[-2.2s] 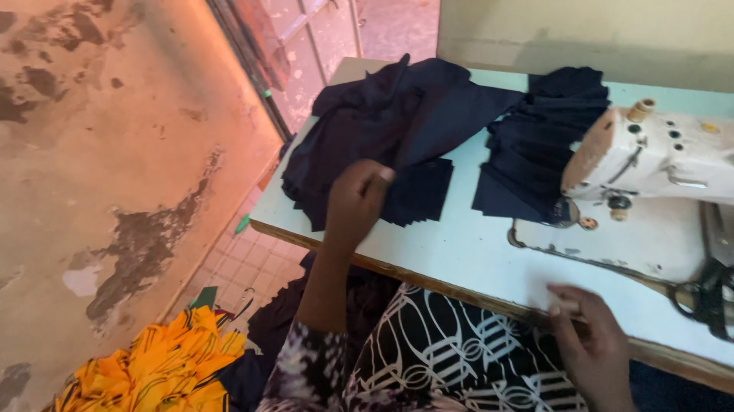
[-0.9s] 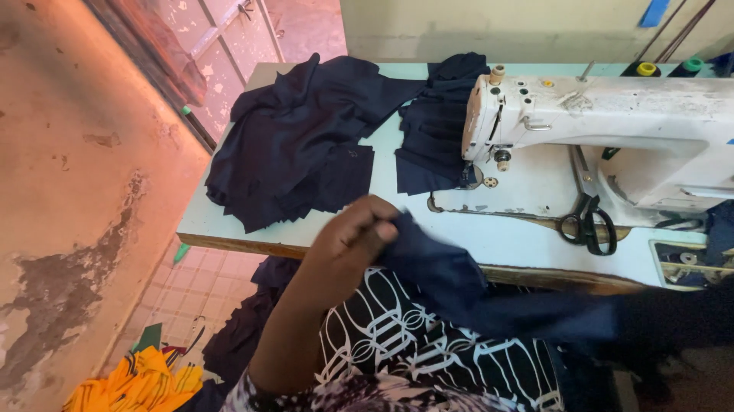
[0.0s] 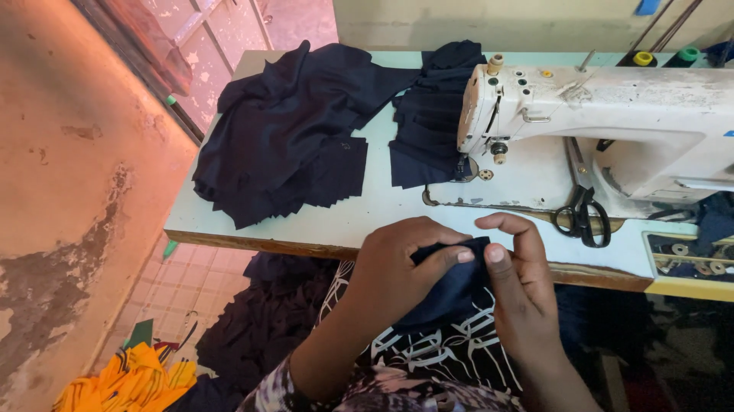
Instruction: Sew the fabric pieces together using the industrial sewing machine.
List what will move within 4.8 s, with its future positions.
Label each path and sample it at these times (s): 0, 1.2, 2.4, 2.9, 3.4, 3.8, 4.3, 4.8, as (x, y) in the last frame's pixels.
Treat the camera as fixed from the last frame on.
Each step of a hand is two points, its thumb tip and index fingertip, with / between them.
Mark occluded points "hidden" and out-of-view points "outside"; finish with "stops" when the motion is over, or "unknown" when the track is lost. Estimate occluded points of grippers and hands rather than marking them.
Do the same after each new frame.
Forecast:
navy fabric strip: (447, 286) (422, 268) (428, 254) (428, 222) (425, 201) stops
left hand: (469, 250)/(467, 248) (463, 203)/(461, 181) (457, 206)/(448, 175) (462, 175)/(449, 144) (445, 228)/(449, 202) (438, 232)/(443, 210) (429, 237)/(437, 220) (447, 241)/(449, 212)
right hand: (493, 247)/(479, 227) (421, 303)/(413, 299) (421, 281)/(414, 277) (428, 276)/(422, 280) (421, 274)/(414, 269) (423, 285)/(414, 282) (429, 279)/(432, 283) (442, 278)/(430, 290)

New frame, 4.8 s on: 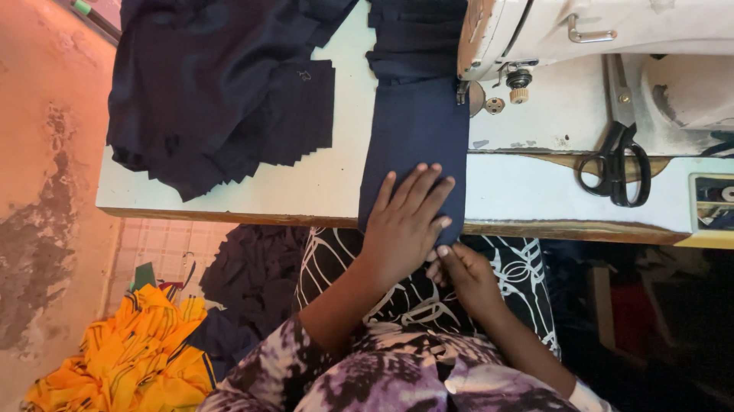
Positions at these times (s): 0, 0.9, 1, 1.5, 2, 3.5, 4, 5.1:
navy fabric strip: (417, 158) (419, 99) (432, 107) stops
navy fabric strip: hidden hidden hidden hidden hidden (433, 305) (425, 333) (434, 257)
left hand: (450, 217)/(452, 180) (394, 84)/(401, 65) (324, 101)/(329, 88) (257, 136)/(240, 114) (229, 110)/(238, 114) (232, 120)/(223, 129) (292, 118)/(319, 109) (460, 201)/(473, 203)
right hand: (442, 249)/(429, 262) (443, 249)/(430, 259) (444, 245)/(431, 258) (440, 249)/(430, 257) (442, 253)/(430, 260) (479, 265)/(452, 257) (443, 298)/(432, 316) outside

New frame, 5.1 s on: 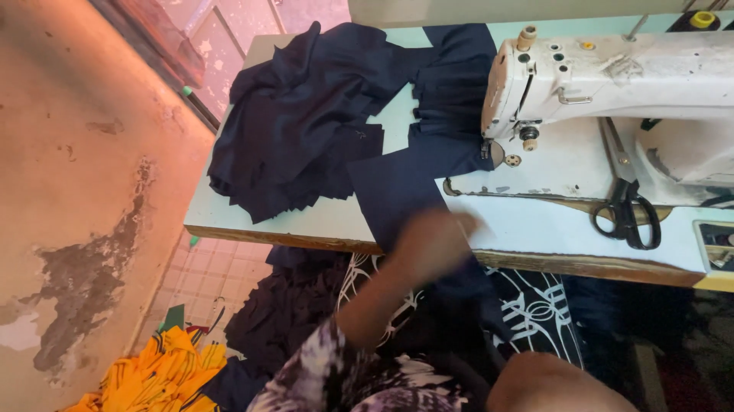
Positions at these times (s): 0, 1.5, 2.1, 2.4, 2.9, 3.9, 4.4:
navy fabric strip: (442, 263) (455, 298) (426, 254) (424, 220) (432, 246) (430, 263) (428, 247)
left hand: (468, 232)/(480, 236) (456, 249)/(481, 227) (430, 188)/(438, 165) (400, 119)/(392, 96) (458, 151)/(461, 153) (491, 209)/(471, 170) (465, 217)/(459, 181)
right hand: (501, 405)/outside (491, 251)/(491, 255) (452, 277)/(431, 273) (464, 274)/(451, 267) (436, 301)/(425, 303) (435, 290)/(422, 291) (435, 289)/(424, 288)

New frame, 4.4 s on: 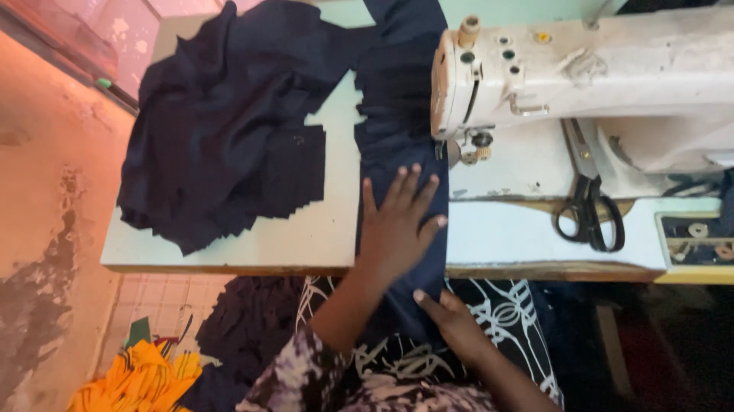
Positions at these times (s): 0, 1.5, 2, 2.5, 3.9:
navy fabric strip: (398, 137) (398, 137) (398, 137) (409, 2) hidden
navy fabric strip: (407, 246) (408, 210) (402, 161) (444, 139) (423, 111)
chain of sewn navy fabric pieces: (398, 71) (398, 71) (398, 71) outside hidden
black-handled scissors: (586, 189) (586, 189) (588, 176) (623, 195) (623, 195)
left hand: (444, 217)/(436, 177) (429, 222)/(433, 197) (424, 151)/(426, 126) (456, 61)/(437, 54) (273, 184)/(263, 186)
right hand: (417, 294)/(406, 292) (433, 267)/(419, 302) (557, 213)/(576, 181) (534, 271)/(541, 242) (528, 251)/(530, 218)

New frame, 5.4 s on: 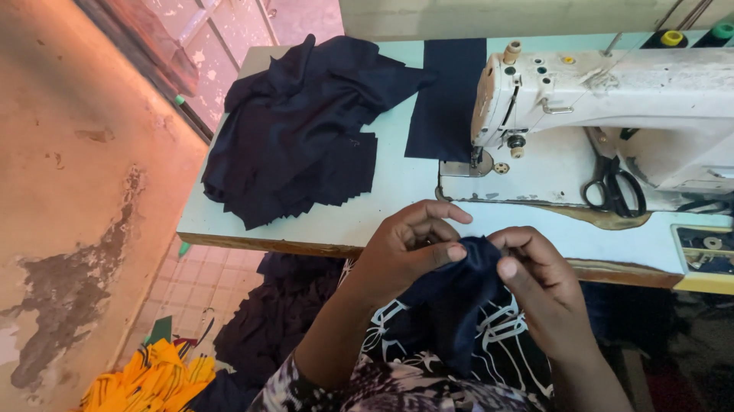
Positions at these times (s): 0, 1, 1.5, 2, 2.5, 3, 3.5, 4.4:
navy fabric strip: (450, 300) (465, 312) (466, 302) (612, 290) (485, 255) (480, 257) (476, 250) (432, 253)
left hand: (460, 251)/(467, 228) (486, 283)/(494, 280) (472, 256)/(476, 249) (530, 269)/(539, 259) (520, 170)/(536, 148) (518, 234)/(506, 182) (483, 172)/(494, 173) (457, 194)/(464, 179)
right hand: (501, 262)/(487, 250) (532, 267)/(513, 270) (560, 291)/(523, 282) (717, 189)/(723, 228) (512, 214)/(501, 177) (507, 212)/(492, 199) (498, 221)/(489, 220) (431, 314)/(430, 314)

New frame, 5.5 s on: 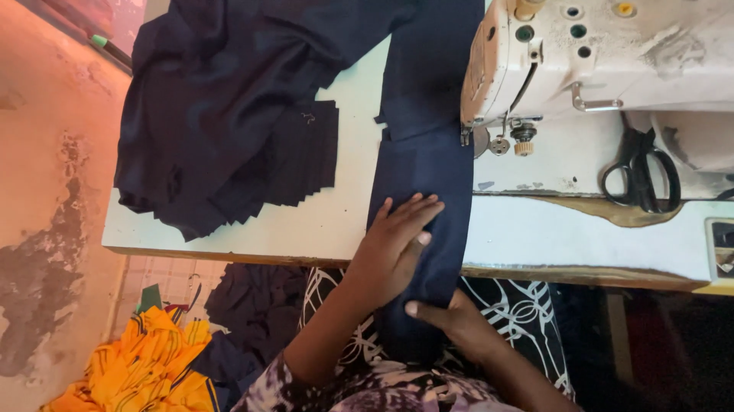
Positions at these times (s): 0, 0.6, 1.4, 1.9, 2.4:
navy fabric strip: (424, 235) (415, 218) (424, 126) (425, 105) (425, 105)
left hand: (427, 232)/(443, 204) (439, 258)/(451, 236) (457, 149)/(460, 103) (258, 152)/(245, 137) (238, 119)/(244, 136)
right hand: (409, 305)/(405, 277) (428, 296)/(400, 310) (619, 197)/(641, 163) (628, 168)/(623, 158) unknown

